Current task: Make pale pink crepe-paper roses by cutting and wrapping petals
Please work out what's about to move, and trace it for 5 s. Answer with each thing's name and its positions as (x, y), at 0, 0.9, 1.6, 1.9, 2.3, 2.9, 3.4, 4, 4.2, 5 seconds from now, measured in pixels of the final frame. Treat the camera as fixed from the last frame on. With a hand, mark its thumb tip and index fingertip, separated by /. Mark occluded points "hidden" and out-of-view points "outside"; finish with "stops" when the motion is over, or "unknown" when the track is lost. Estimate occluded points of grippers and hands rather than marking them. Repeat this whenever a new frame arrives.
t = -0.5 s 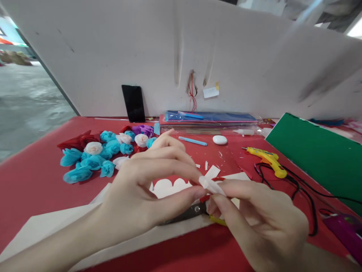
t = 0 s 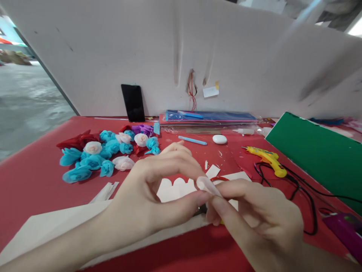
pale pink paper rosebud on wire stem: (208, 186) (200, 181) (195, 185) (195, 182) (194, 179) (196, 176) (201, 176) (198, 172) (198, 173) (205, 182)
left hand: (207, 193)/(210, 199) (202, 184)/(200, 192) (200, 188)/(192, 194) (198, 180)/(190, 189) (196, 182)/(190, 189) (196, 178)/(193, 184) (205, 184)/(200, 186) (200, 176)/(191, 185) (200, 180)/(189, 187) (187, 172)/(194, 183)
right hand: (205, 191)/(215, 223) (202, 193)/(211, 216) (195, 194)/(205, 214) (194, 196)/(196, 213) (205, 188)/(204, 211) (195, 184)/(200, 211) (203, 179)/(216, 208) (191, 184)/(196, 210) (190, 186)/(196, 205) (206, 188)/(216, 223)

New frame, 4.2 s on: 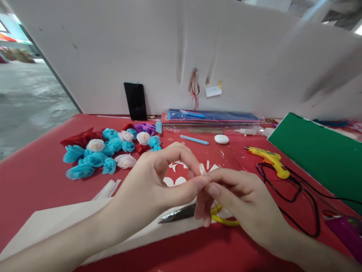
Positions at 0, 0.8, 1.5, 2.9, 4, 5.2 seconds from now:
pale pink paper rosebud on wire stem: (203, 172) (211, 181) (209, 189) (207, 190) (204, 185) (202, 186)
left hand: (206, 179)/(194, 186) (193, 171)/(200, 182) (197, 175)/(194, 189) unknown
right hand: (195, 184)/(201, 204) (211, 187)/(222, 222) (207, 195)/(218, 233) (207, 196)/(213, 231) (204, 193)/(200, 214) (204, 194)/(206, 215)

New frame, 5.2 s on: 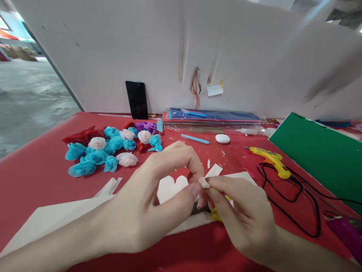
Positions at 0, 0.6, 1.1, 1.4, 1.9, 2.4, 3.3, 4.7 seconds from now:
pale pink paper rosebud on wire stem: (204, 184) (204, 185) (206, 185) (206, 187) (205, 190) (203, 196) (202, 219) (200, 222)
left hand: (197, 179)/(199, 197) (212, 183)/(205, 193) (205, 183)/(198, 196) (207, 175)/(201, 195) (214, 178)/(197, 204) (212, 183)/(194, 205) (214, 202)/(190, 229) (216, 199)/(188, 229)
right hand: (206, 192)/(207, 212) (202, 190)/(205, 220) (204, 189)/(211, 220) (203, 190)/(213, 222) (202, 195)/(214, 227) (204, 202)/(212, 233) (206, 223)/(221, 244) (207, 223)/(222, 247)

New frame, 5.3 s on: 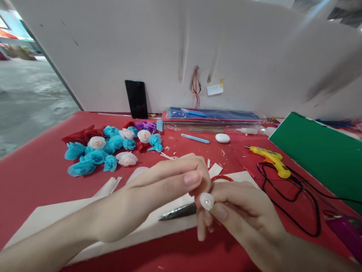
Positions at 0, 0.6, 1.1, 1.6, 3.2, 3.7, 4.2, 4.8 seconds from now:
pale pink paper rosebud on wire stem: (207, 202) (208, 204) (207, 200) (210, 193) (196, 220) (198, 224) (196, 227) (194, 180)
left hand: (207, 170)/(200, 213) (207, 185)/(198, 221) (223, 192)/(212, 204) (231, 201)/(214, 201) (192, 220)/(198, 233) (187, 222)/(197, 235) (185, 231)/(196, 241) (193, 184)/(192, 188)
right hand: (197, 203)/(207, 240) (196, 206)/(209, 250) (197, 203)/(210, 242) (205, 202)/(223, 242) (209, 229)/(217, 260) (207, 214)/outside (213, 241)/outside (198, 192)/(200, 217)

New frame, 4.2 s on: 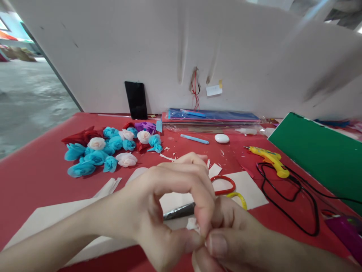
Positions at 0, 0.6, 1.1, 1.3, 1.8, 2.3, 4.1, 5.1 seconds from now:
pale pink paper rosebud on wire stem: (194, 226) (193, 180) (194, 179) (195, 180) (196, 181) (192, 173) hidden (210, 185)
left hand: (183, 230)/(193, 239) (191, 184)/(190, 188) (194, 181)/(190, 184) (196, 180)/(193, 187) (194, 185)/(192, 190) (193, 172)/(191, 178) (195, 175)/(195, 166) (189, 160)/(194, 162)
right hand: (209, 239)/outside (196, 192)/(198, 217) (205, 188)/(201, 203) (204, 188)/(204, 211) (203, 191)/(207, 218) (203, 180)/(206, 203) unknown

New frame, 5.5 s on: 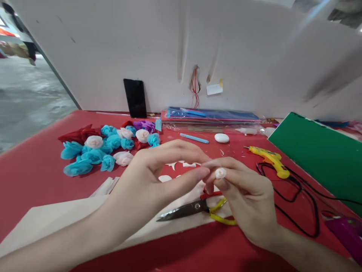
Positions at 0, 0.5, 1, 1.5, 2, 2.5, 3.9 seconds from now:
pale pink paper rosebud on wire stem: (221, 174) (216, 170) (212, 172) (212, 170) (211, 167) (210, 171) (204, 170)
pale pink crepe-paper petal: (207, 165) (208, 168) (206, 171) (207, 169) (206, 171) (206, 177) (207, 177)
left hand: (207, 166)/(215, 174) (208, 166)/(218, 184) (213, 177)/(216, 185) (212, 176)/(215, 187) (204, 179)/(216, 179) (203, 174)/(211, 184) (209, 177)/(210, 188)
right hand: (210, 176)/(197, 194) (208, 175)/(196, 189) (205, 175)/(192, 190) (201, 174)/(202, 198) (199, 171)/(203, 176) (203, 179)/(210, 205) (198, 194)/(194, 197)

